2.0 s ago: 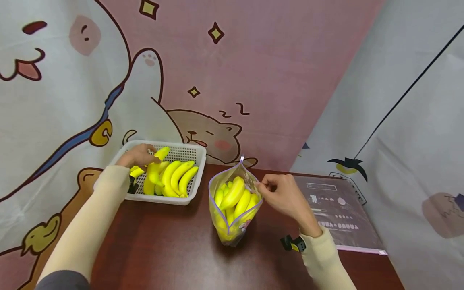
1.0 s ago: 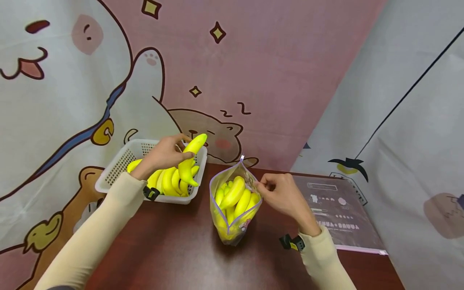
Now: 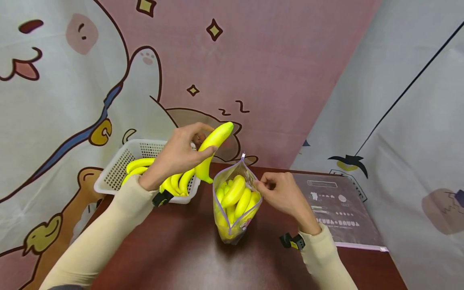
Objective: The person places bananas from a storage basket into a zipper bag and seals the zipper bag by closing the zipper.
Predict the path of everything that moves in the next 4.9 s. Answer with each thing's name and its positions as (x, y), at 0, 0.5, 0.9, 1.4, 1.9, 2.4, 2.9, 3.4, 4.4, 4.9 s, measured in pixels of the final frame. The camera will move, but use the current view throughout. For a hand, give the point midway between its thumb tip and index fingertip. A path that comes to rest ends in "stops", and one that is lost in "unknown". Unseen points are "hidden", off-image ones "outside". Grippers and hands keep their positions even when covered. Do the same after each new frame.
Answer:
yellow banana: (207, 150) (220, 169) (224, 186) (220, 197) (216, 193) (216, 193) (216, 193) (216, 193) hidden hidden
clear bag with purple zipper: (236, 204) (234, 206) (233, 207) (231, 207) (232, 206) (232, 205) (232, 205) (234, 204) (245, 195) (245, 195)
left hand: (220, 141) (236, 159) (240, 176) (234, 184) (233, 167) (239, 154) (242, 166) (243, 163) (224, 165) (224, 168)
right hand: (264, 189) (263, 189) (262, 189) (261, 189) (262, 189) (263, 190) (264, 194) (241, 224) (282, 205) (288, 199)

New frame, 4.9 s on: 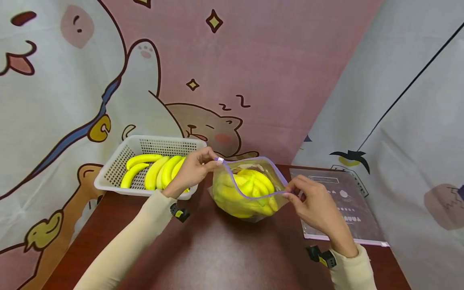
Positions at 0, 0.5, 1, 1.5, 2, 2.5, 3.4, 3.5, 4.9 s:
clear bag with purple zipper: (246, 192) (249, 197) (251, 205) (252, 207) (250, 207) (247, 206) (243, 207) (244, 208) (243, 212)
left hand: (225, 164) (225, 176) (222, 181) (220, 182) (216, 184) (222, 183) (223, 183) (222, 182) (219, 182)
right hand: (290, 196) (297, 193) (300, 191) (302, 192) (302, 191) (269, 198) (255, 207) (249, 201) (223, 183)

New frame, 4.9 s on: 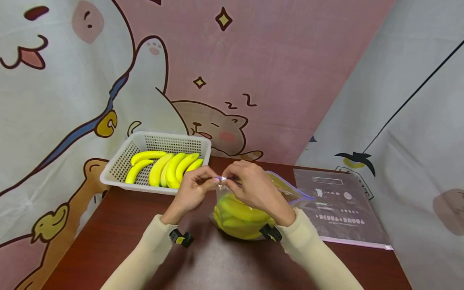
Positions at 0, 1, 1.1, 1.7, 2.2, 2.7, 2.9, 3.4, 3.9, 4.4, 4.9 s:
left hand: (224, 180) (236, 182) (236, 181) (231, 179) (227, 178) (222, 177) (221, 177) (218, 175) stops
right hand: (229, 181) (239, 183) (240, 184) (247, 186) (254, 188) (262, 189) (264, 189) (273, 190) (284, 189) (296, 191) (298, 189)

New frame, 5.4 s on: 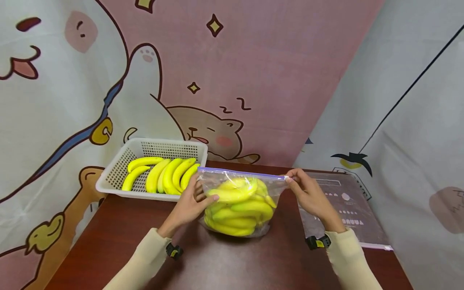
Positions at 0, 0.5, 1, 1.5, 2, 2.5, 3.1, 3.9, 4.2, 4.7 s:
clear bag with purple zipper: (239, 203) (238, 197) (241, 191) (241, 186) (237, 181) stops
printed clear bag with pink zipper: (343, 208) (343, 208) (343, 208) (343, 208) (343, 208) (343, 208) (343, 208) (332, 213) stops
left hand: (216, 183) (226, 201) (226, 184) (234, 188) (228, 180) (230, 181) (264, 196) (328, 239) (331, 241) (324, 243)
right hand: (292, 180) (278, 182) (268, 190) (252, 192) (245, 185) (261, 184) (300, 182) (326, 195) (327, 200) (326, 201)

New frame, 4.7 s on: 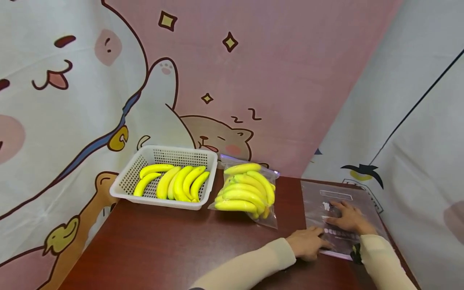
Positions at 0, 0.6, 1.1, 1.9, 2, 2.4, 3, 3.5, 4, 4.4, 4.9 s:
printed clear bag with pink zipper: (342, 221) (339, 230) (336, 231) (336, 238) (338, 240) (337, 243) (337, 243) (338, 244) (340, 244) (338, 243) (328, 235)
left hand: (333, 254) (313, 247) (325, 246) (314, 236) (312, 233) (310, 233) (308, 233) (303, 229) (310, 243) (315, 242) (313, 231)
right hand: (335, 211) (332, 216) (339, 214) (342, 221) (343, 226) (347, 232) (331, 225) (330, 226) (330, 226) (329, 224) (317, 212)

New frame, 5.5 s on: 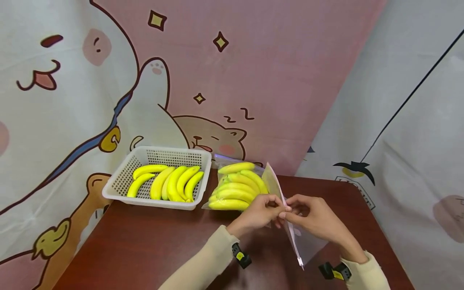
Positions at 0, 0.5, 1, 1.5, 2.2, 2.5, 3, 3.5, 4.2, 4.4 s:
printed clear bag with pink zipper: (294, 222) (285, 223) (280, 217) (277, 206) (270, 207) (268, 206) (269, 213) (267, 213) stops
left hand: (294, 213) (282, 209) (272, 200) (268, 197) (246, 196) (235, 194) (244, 191) (244, 189) (244, 183) (234, 181)
right hand: (287, 213) (281, 209) (289, 207) (305, 202) (310, 204) (313, 210) (300, 192) (295, 193) (288, 184) (286, 185)

